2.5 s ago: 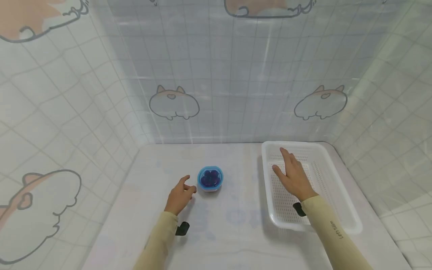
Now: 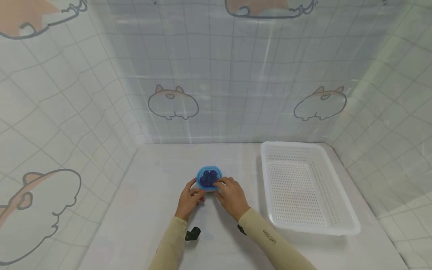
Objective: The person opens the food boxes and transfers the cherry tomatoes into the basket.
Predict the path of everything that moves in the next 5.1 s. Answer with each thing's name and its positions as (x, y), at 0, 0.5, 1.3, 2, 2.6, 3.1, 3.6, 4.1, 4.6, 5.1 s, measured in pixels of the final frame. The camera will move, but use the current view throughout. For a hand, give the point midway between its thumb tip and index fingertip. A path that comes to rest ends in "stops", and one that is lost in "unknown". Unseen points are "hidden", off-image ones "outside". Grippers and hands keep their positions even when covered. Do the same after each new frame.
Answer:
blue plastic lid: (209, 178) (210, 177) (209, 175) (206, 170) (206, 165) (210, 158) (215, 152) (215, 155) (216, 162) (216, 161)
right hand: (208, 190) (210, 189) (207, 183) (205, 174) (208, 168) (213, 159) (219, 156) (218, 161) (217, 167) (219, 169)

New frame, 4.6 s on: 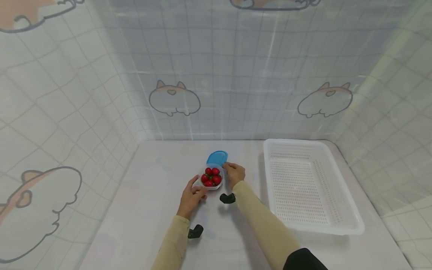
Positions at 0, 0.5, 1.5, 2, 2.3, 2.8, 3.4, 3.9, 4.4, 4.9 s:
red cherry tomato: (217, 180) (217, 180) (217, 180) (217, 180) (217, 180) (217, 180) (216, 177) (216, 177) (217, 173) (215, 170)
right hand: (219, 165) (220, 166) (218, 159) (210, 156) (206, 166) (207, 176) (207, 180) (206, 179) (207, 176) (207, 171)

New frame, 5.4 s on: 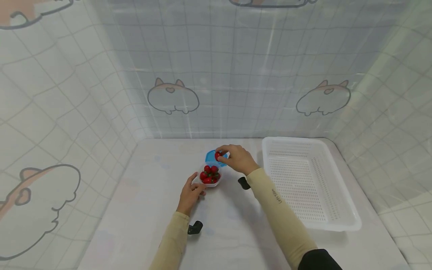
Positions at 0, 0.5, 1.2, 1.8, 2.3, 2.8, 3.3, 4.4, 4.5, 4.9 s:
red cherry tomato: (218, 155) (235, 143) (264, 143) (274, 155) (274, 161) (273, 160) stops
right hand: (211, 156) (228, 143) (258, 143) (268, 155) (268, 160) (268, 158) (262, 145) (229, 149) (227, 150) (220, 154)

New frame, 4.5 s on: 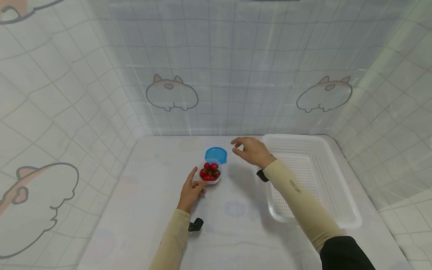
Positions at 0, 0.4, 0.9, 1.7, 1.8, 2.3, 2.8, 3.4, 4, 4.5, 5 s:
red cherry tomato: (207, 178) (207, 178) (207, 178) (207, 178) (207, 178) (206, 177) (206, 177) (206, 177) (207, 176) (207, 177) (210, 169)
right hand: (226, 148) (219, 152) (208, 163) (200, 176) (200, 176) (198, 178) (199, 179) (198, 179) (199, 177) (200, 179) (202, 171)

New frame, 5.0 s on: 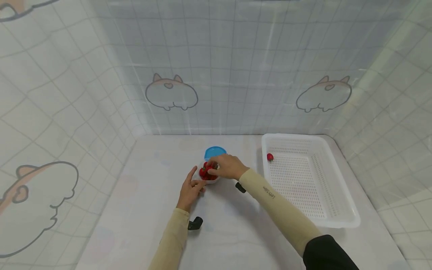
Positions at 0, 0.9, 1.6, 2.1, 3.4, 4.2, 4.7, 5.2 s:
red cherry tomato: (210, 169) (224, 159) (237, 153) (246, 147) (274, 145) (278, 153) stops
right hand: (202, 171) (215, 162) (230, 155) (240, 149) (268, 147) (273, 155) stops

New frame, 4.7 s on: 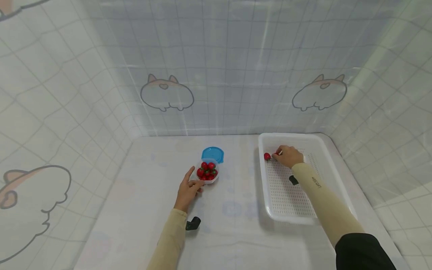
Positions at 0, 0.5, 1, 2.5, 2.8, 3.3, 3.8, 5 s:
right hand: (271, 156) (272, 153) (266, 135) (227, 137) (220, 138) (212, 144) (202, 158) (194, 174)

